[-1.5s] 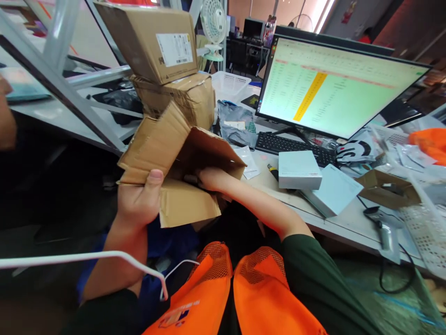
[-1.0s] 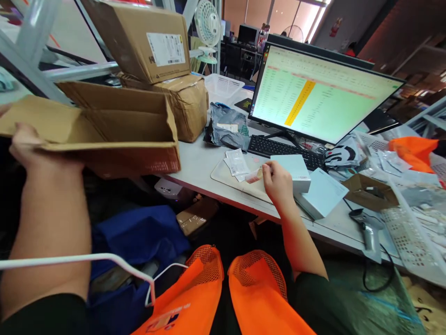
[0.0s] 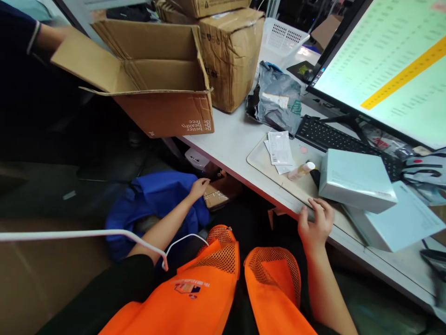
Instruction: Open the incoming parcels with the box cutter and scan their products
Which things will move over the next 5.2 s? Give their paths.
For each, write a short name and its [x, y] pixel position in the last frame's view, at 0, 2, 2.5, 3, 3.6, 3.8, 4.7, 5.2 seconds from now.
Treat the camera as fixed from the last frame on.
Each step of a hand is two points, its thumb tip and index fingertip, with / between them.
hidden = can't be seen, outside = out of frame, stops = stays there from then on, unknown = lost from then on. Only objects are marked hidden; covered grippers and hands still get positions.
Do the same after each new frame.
crumpled yellow paper mailer with black lettering: hidden hidden [204, 175] [162, 194] [74, 206] [102, 204] [36, 214] [14, 247]

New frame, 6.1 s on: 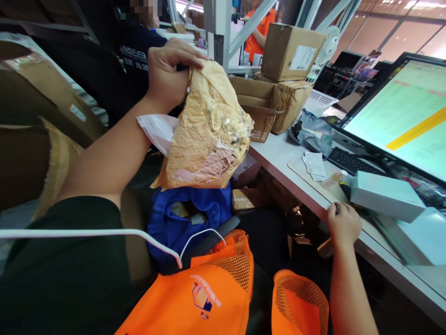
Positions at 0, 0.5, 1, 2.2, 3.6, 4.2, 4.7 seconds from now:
crumpled yellow paper mailer with black lettering: [206, 130] [208, 135] hidden [200, 166] [178, 163] [184, 160] [213, 151]
left hand: [206, 73]/[204, 69] [219, 72]/[200, 74] unknown
right hand: [333, 205]/[335, 203] [333, 205]/[335, 203] [333, 205]/[334, 203] [333, 206]/[334, 204] [333, 206]/[334, 204] [333, 206]/[334, 204] [281, 197]/[282, 190]

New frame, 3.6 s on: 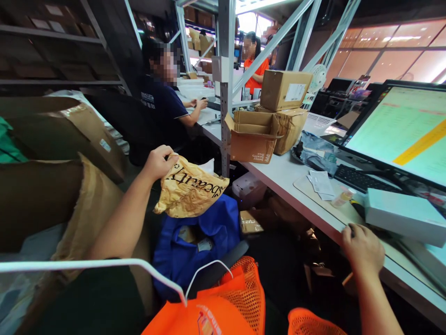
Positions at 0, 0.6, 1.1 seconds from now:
crumpled yellow paper mailer with black lettering: [190, 188] [196, 185] [222, 176]
left hand: [178, 156]/[170, 161] [177, 148]/[171, 152] [195, 141]/[186, 143]
right hand: [349, 228]/[351, 226] [349, 228]/[350, 225] [290, 219]/[291, 211]

